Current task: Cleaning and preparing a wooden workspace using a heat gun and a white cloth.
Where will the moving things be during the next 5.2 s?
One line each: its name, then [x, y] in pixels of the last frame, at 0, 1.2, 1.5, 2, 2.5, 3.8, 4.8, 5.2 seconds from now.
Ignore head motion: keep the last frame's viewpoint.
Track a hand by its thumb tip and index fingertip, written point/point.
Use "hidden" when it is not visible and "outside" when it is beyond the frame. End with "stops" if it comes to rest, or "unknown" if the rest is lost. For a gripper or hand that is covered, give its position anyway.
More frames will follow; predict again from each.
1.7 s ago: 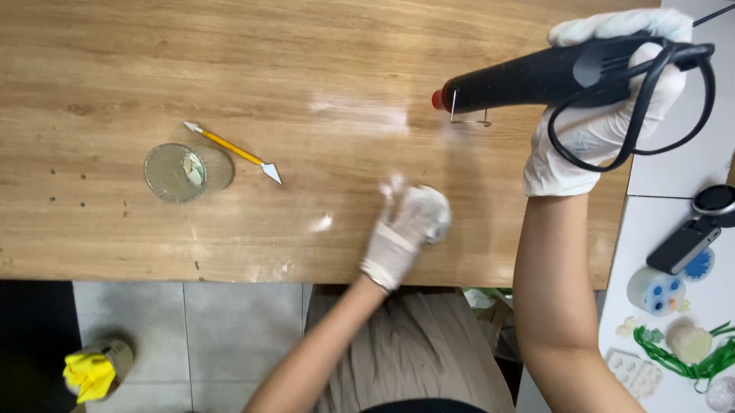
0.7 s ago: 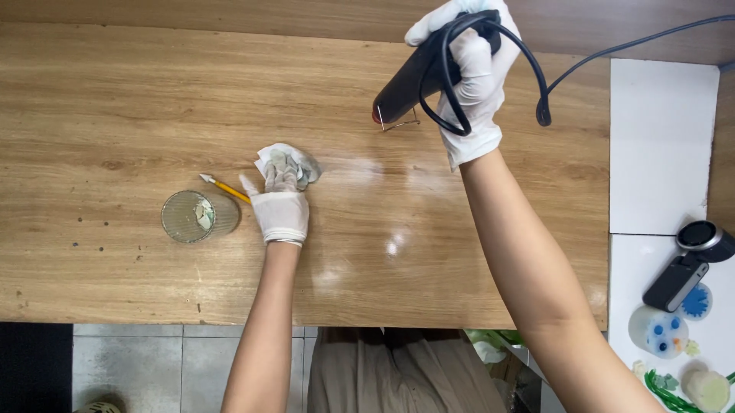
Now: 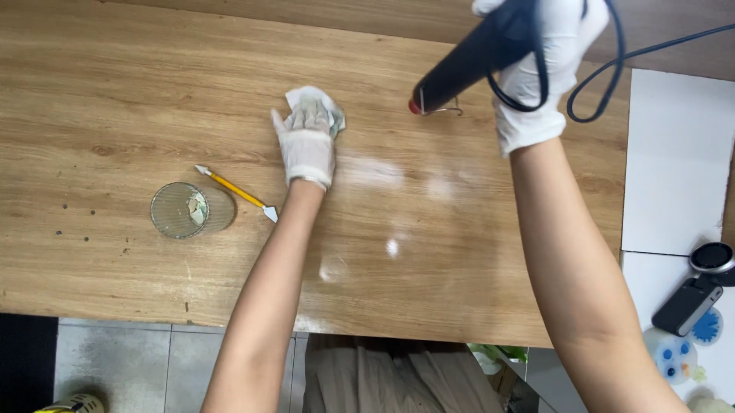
black heat gun with red nozzle: [482, 52] [631, 41] [588, 27] [648, 115] [636, 178] [544, 203] [454, 242] [429, 236]
white cloth: [316, 109] [403, 129] [390, 112] [349, 92] [356, 135] [408, 208] [268, 250] [294, 205]
ribbed clear glass: [189, 210] [189, 210] [189, 210] [189, 210] [189, 210] [189, 210] [189, 210] [225, 178]
left hand: [324, 131]/[322, 104] [379, 130]/[392, 119] [390, 139]/[396, 111] [360, 118]/[365, 99] [352, 154]/[362, 136] [386, 218]/[395, 203] [264, 257]/[259, 245] [280, 211]/[278, 202]
right hand: outside outside/[694, 1] outside/[681, 16] outside/[714, 81] outside/[699, 156] [631, 235]/[602, 213] [536, 234]/[513, 219] [500, 221]/[476, 212]

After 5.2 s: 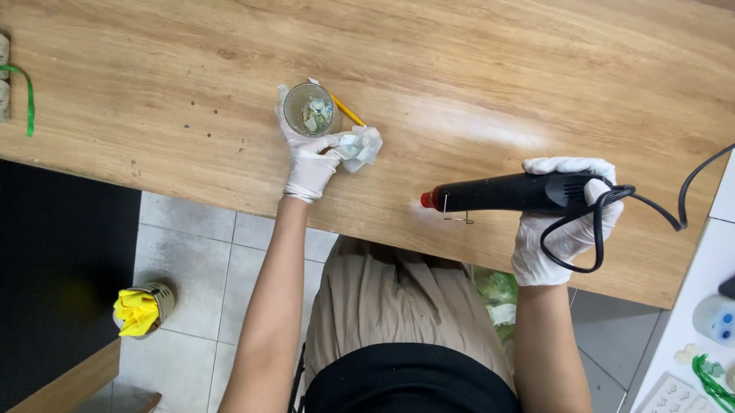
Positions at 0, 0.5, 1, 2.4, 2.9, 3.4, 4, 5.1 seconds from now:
black heat gun with red nozzle: [517, 193] [623, 228] [593, 239] [474, 239] [437, 254] [501, 259] [489, 263] [536, 260]
white cloth: [359, 148] [455, 143] [446, 122] [690, 188] [679, 207] [657, 245] [329, 198] [393, 233]
ribbed clear glass: [310, 110] [430, 106] [588, 148] stops
yellow scraper tool with white tips: [346, 110] [346, 110] [416, 86] [265, 121] stops
left hand: [346, 151]/[344, 143] [450, 137]/[402, 84] [460, 109]/[460, 99] [632, 172]/[635, 177] unknown
right hand: [605, 186]/[575, 174] [734, 260]/[696, 231] [697, 265]/[658, 240] [534, 202]/[521, 202] [460, 215]/[465, 204] [533, 251]/[535, 240] [527, 264]/[534, 254] [605, 268]/[596, 259]

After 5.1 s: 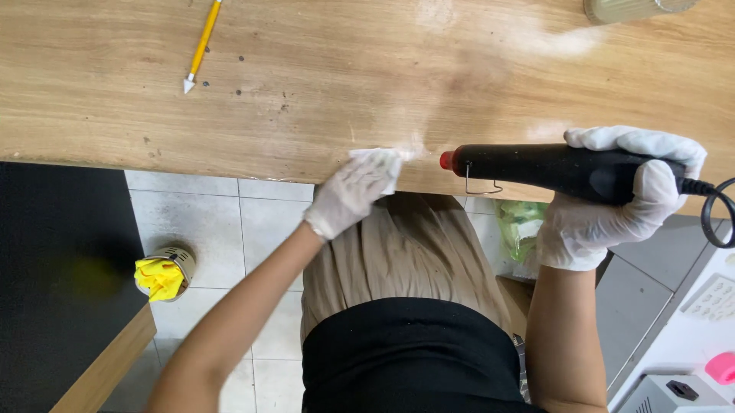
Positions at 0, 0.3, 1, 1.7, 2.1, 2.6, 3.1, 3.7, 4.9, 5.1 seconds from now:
black heat gun with red nozzle: [557, 168] [554, 172] [577, 151] [513, 116] [483, 108] [504, 106] [547, 99] [559, 76] [515, 46] [511, 37]
white cloth: [378, 168] [426, 160] [378, 162] [321, 153] [354, 175] [416, 180] [390, 109] [359, 134] [421, 135] [422, 136]
left hand: [369, 177]/[391, 157] [409, 178]/[427, 162] [374, 180]/[385, 163] [329, 180]/[342, 157] [355, 197]/[366, 171] [418, 205]/[432, 172] [393, 126]/[392, 97] [366, 162]/[376, 134] [427, 169]/[434, 136] [427, 171]/[434, 137]
right hand: [650, 161]/[636, 152] [664, 168]/[642, 159] [674, 144]/[648, 129] [609, 96]/[594, 89] [574, 83]/[559, 73] [600, 81]/[588, 76] [657, 85]/[624, 73] [690, 55]/[644, 39] [628, 2]/[602, 8] outside

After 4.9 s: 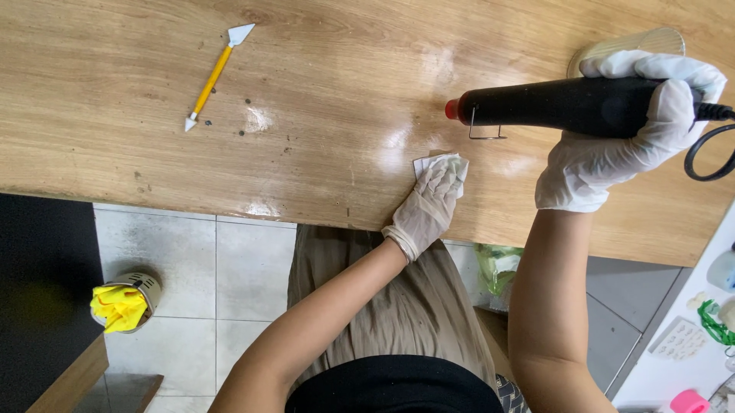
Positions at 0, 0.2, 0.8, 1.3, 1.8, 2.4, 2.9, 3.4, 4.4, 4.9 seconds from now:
black heat gun with red nozzle: [568, 106] [566, 98] [569, 70] [595, 64] [597, 70] [513, 55] [506, 66] [487, 14] outside outside
white cloth: [442, 173] [443, 174] [443, 175] [426, 49] [414, 38] [396, 208] [397, 206] [400, 204] [401, 206] [381, 155]
left hand: [445, 205]/[454, 175] [446, 206]/[454, 176] [449, 207]/[455, 175] [423, 84]/[441, 47] [418, 79]/[434, 40] [403, 233]/[407, 205] [403, 233]/[409, 203] [404, 231]/[410, 203] [403, 233]/[413, 201] [378, 168]/[397, 144]
right hand: [671, 83]/[646, 85] [672, 70]/[648, 76] [676, 37]/[661, 38] [724, 40]/[681, 36] [734, 55]/[689, 46] [607, 5]/outside [599, 10]/[589, 11] outside outside outside

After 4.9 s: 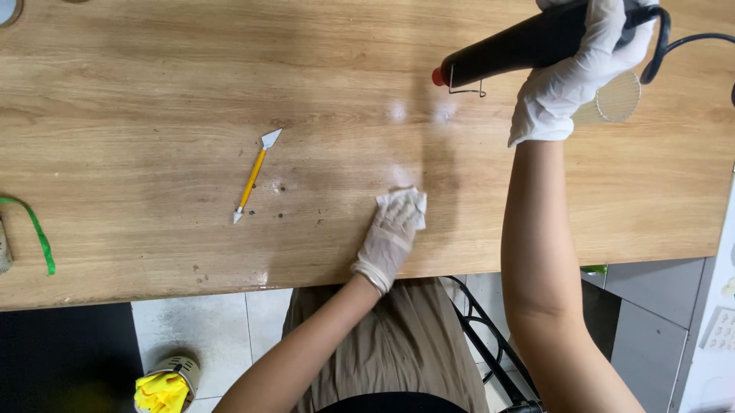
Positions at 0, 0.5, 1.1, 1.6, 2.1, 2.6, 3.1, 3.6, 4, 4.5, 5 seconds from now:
black heat gun with red nozzle: [528, 44] [592, 6] outside outside outside outside outside outside outside outside outside
white cloth: [403, 208] [442, 141] [475, 90] [404, 155] [407, 150] [449, 21] [490, 47] [418, 73] [419, 78] [417, 74] [420, 57]
left hand: [402, 220]/[415, 196] [439, 156]/[454, 128] [472, 105]/[490, 72] [408, 181]/[421, 148] [414, 182]/[418, 143] [437, 45]/[459, 2] [471, 62]/[504, 26] [425, 99]/[433, 62] [426, 102]/[432, 66] [427, 101]/[430, 59] [431, 81]/[434, 44]

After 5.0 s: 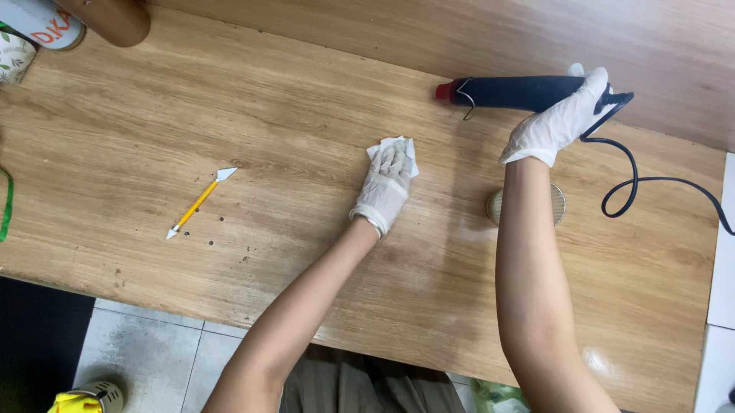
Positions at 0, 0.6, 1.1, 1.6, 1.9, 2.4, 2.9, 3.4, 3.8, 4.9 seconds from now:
black heat gun with red nozzle: [523, 93] [566, 86] [557, 100] [540, 106] [537, 111] [480, 97] [457, 87] [433, 74] [438, 76] [446, 110]
white cloth: [394, 156] [345, 62] [414, 100] [411, 120] [326, 82] [300, 169] [299, 166] [298, 165] [295, 167] [299, 163]
left hand: [401, 176]/[407, 149] [359, 74]/[357, 54] [391, 74]/[388, 53] [393, 122]/[423, 104] [322, 105]/[336, 82] [315, 200]/[311, 171] [315, 191]/[311, 168] [311, 192]/[309, 166] [311, 194]/[309, 170] [310, 186]/[312, 162]
right hand: [606, 71]/[600, 66] [663, 81]/[643, 75] [650, 92]/[628, 86] [636, 100]/[610, 97] [631, 100]/[608, 106] [575, 73]/[558, 75] [552, 50]/[555, 44] [522, 26]/[516, 29] [519, 22]/[514, 25] [526, 54]/[513, 53]

